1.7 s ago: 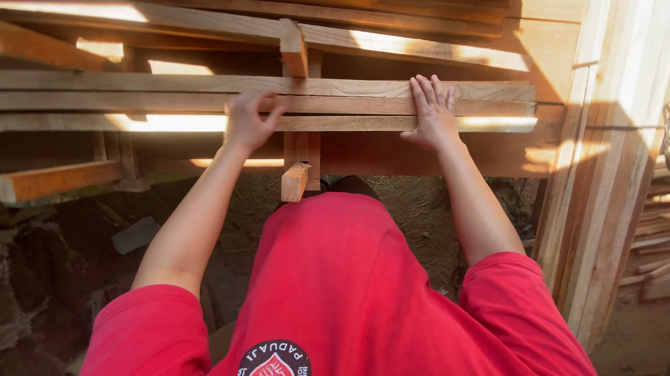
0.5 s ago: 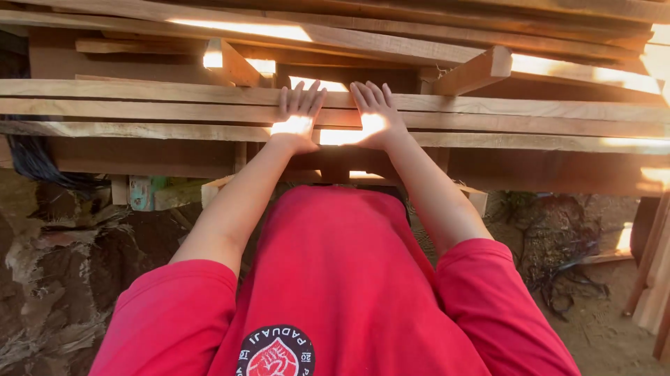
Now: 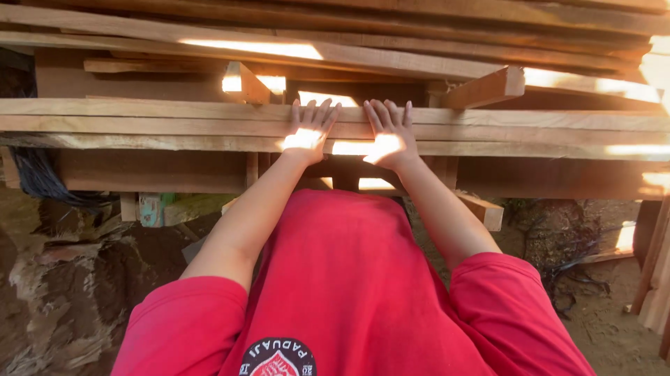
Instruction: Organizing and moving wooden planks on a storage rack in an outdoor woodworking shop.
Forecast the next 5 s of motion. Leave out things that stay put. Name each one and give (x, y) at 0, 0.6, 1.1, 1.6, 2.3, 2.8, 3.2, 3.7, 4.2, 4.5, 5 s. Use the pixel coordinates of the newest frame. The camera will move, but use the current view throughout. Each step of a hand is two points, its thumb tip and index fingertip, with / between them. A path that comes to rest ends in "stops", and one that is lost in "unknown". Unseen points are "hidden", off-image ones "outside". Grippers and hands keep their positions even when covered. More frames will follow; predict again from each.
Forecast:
bundle of three long pale wooden planks: (335, 127) (340, 129) (344, 128) (342, 128) (343, 130) (339, 127) (322, 136) (331, 140) (331, 138) (337, 137) (337, 140)
left hand: (323, 160)/(338, 106) (325, 150)/(339, 113) (328, 152)/(343, 113) (327, 155)/(341, 113) (328, 156)/(341, 114) (347, 149)/(336, 123) (300, 152)/(306, 160) (292, 132)/(294, 144) (278, 134)/(287, 145) (286, 130)/(296, 138) (287, 131)/(295, 140)
right hand: (367, 162)/(369, 104) (377, 159)/(363, 113) (368, 159)/(364, 103) (365, 157)/(362, 103) (365, 157)/(362, 104) (354, 151)/(355, 101) (314, 129)/(338, 124) (317, 136)/(338, 126) (320, 136)/(338, 125) stops

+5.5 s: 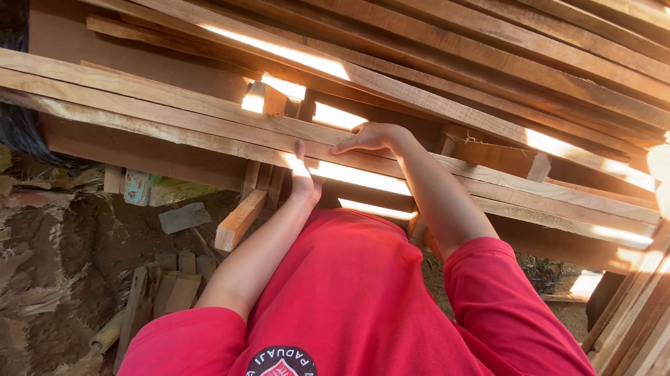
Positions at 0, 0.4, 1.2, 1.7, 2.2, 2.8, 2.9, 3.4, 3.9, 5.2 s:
bundle of three long pale wooden planks: (341, 156) (338, 155) (336, 159) (337, 153) (333, 156) (332, 155) (332, 153) (323, 154) (324, 154) (330, 149)
left hand: (298, 136)/(298, 144) (298, 139)/(301, 147) (295, 139)/(303, 151) (327, 182)/(338, 136) (319, 178)/(339, 136) (320, 174)/(338, 134) (319, 173)/(337, 132) (334, 183)/(332, 162) (316, 164)/(317, 164) (323, 139)/(322, 148)
right hand: (332, 154)/(351, 144) (334, 154)/(354, 142) (356, 192)/(361, 133) (359, 188)/(374, 144) (353, 193)/(366, 137) (355, 181)/(364, 138) (355, 181)/(363, 136) (351, 188)/(357, 136) (356, 158)/(360, 149) (332, 140)/(353, 119)

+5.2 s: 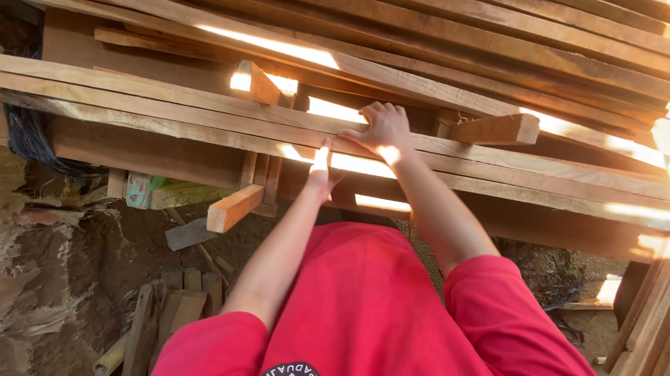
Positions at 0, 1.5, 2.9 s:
bundle of three long pale wooden planks: (339, 144) (330, 145) (276, 138)
left hand: (331, 133)/(331, 146) (338, 158)/(341, 117) (172, 140)/(161, 103)
right hand: (341, 135)/(360, 114) (356, 168)/(361, 122) (200, 144)/(199, 110)

